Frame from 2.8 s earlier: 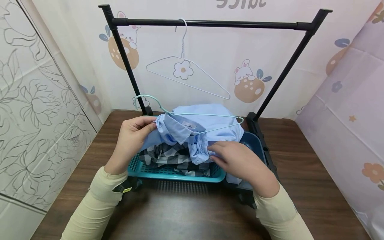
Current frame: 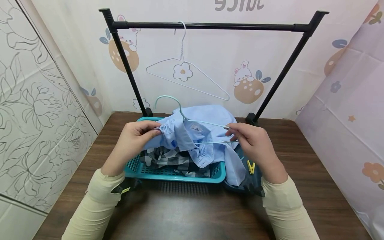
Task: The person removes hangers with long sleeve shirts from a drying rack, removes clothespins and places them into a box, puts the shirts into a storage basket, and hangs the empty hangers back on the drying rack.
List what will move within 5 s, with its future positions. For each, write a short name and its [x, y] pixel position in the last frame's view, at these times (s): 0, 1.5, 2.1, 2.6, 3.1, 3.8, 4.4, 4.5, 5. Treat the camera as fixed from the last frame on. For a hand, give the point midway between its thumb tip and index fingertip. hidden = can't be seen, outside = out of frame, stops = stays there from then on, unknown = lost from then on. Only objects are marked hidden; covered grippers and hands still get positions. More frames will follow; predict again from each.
light blue long sleeve shirt: [196, 135] [192, 133] [191, 133] [190, 133] [189, 132] [188, 132] [188, 133] [188, 133] [192, 136]
mint green wire hanger: [190, 128] [211, 120] [219, 118] [228, 115] [236, 114] [247, 112] [262, 105] [263, 104] [271, 98]
left hand: [165, 130] [157, 125] [153, 123] [149, 121] [143, 119] [137, 118] [140, 119] [142, 119] [153, 129]
right hand: [236, 130] [258, 123] [265, 122] [274, 120] [282, 120] [295, 120] [310, 117] [311, 116] [318, 114]

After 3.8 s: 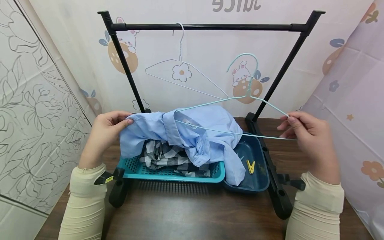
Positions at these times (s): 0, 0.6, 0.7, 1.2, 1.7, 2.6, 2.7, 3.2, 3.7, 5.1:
mint green wire hanger: [245, 111] [260, 105] [261, 104] [269, 97] [275, 91] [282, 85] [282, 85] [277, 87] [275, 88] [281, 58]
left hand: [137, 118] [139, 120] [141, 120] [152, 130] [154, 143] [136, 104] [132, 91] [132, 66] [135, 69] [137, 76]
right hand: [293, 119] [308, 116] [308, 115] [315, 113] [319, 109] [324, 106] [324, 106] [320, 107] [319, 107] [334, 68]

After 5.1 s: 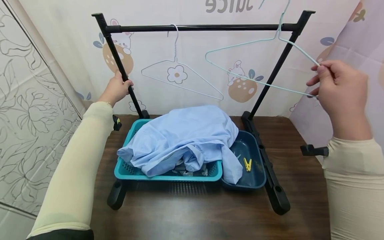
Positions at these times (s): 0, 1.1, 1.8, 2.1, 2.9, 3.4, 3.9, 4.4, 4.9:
mint green wire hanger: [272, 57] [245, 71] [243, 72] [242, 73] stops
right hand: [323, 66] [287, 76] [278, 87] [281, 86] [290, 80] [279, 92] [258, 113] [253, 117] [251, 118]

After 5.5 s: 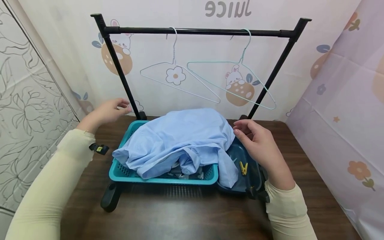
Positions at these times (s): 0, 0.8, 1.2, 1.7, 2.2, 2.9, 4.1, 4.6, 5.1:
left hand: [135, 105] [148, 147] [148, 147] [147, 123] [161, 142] [158, 166] [171, 119] [168, 122] [167, 120]
right hand: [241, 128] [227, 147] [226, 150] [221, 133] [188, 155] [190, 172] [210, 119] [218, 122] [218, 122]

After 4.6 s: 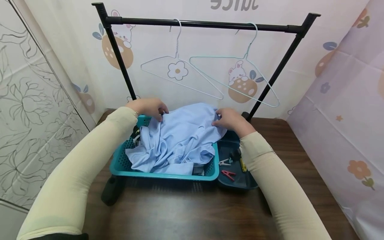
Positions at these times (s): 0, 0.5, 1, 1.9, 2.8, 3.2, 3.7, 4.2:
left hand: [170, 117] [169, 116] [158, 106] [144, 140] [158, 149] [151, 116] [144, 116] [145, 110]
right hand: [220, 119] [221, 119] [217, 110] [184, 146] [181, 151] [207, 124] [220, 126] [217, 118]

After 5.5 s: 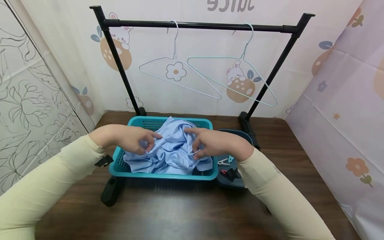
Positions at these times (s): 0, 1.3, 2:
left hand: [151, 154] [171, 137] [173, 148]
right hand: [198, 158] [183, 140] [183, 154]

